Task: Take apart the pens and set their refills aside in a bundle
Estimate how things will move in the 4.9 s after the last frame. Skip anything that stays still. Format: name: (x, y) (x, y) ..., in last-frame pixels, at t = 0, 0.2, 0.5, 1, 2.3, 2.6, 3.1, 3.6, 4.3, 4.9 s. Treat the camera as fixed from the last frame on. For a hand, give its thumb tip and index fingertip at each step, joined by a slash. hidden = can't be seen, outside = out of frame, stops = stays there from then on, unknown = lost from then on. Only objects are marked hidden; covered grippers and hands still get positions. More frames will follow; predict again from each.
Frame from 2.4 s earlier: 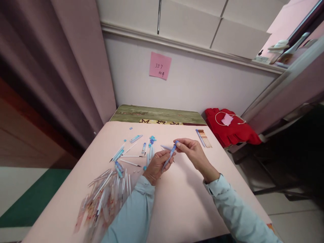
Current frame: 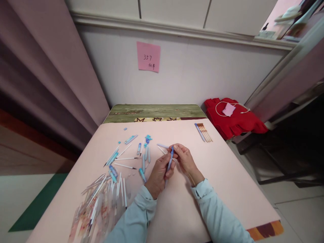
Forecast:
small blue pen end cap: (173, 147) (173, 147) (184, 143) (184, 152) (177, 149) (177, 147) (178, 148) (174, 150) stops
left hand: (170, 153)/(173, 160) (170, 154)/(175, 159) (171, 153)/(176, 154) (171, 154)/(174, 157) (174, 155)/(178, 158) (173, 155)/(177, 158) (174, 155)/(178, 156) (173, 154)/(177, 156) stops
right hand: (174, 146)/(170, 149) (174, 146)/(171, 149) (185, 141)/(183, 142) (173, 154)/(172, 152) (179, 146)/(177, 145) (178, 147)/(177, 145) (179, 147)/(177, 145) (176, 149)/(174, 148) (175, 149)/(174, 148) (178, 147)/(174, 142)

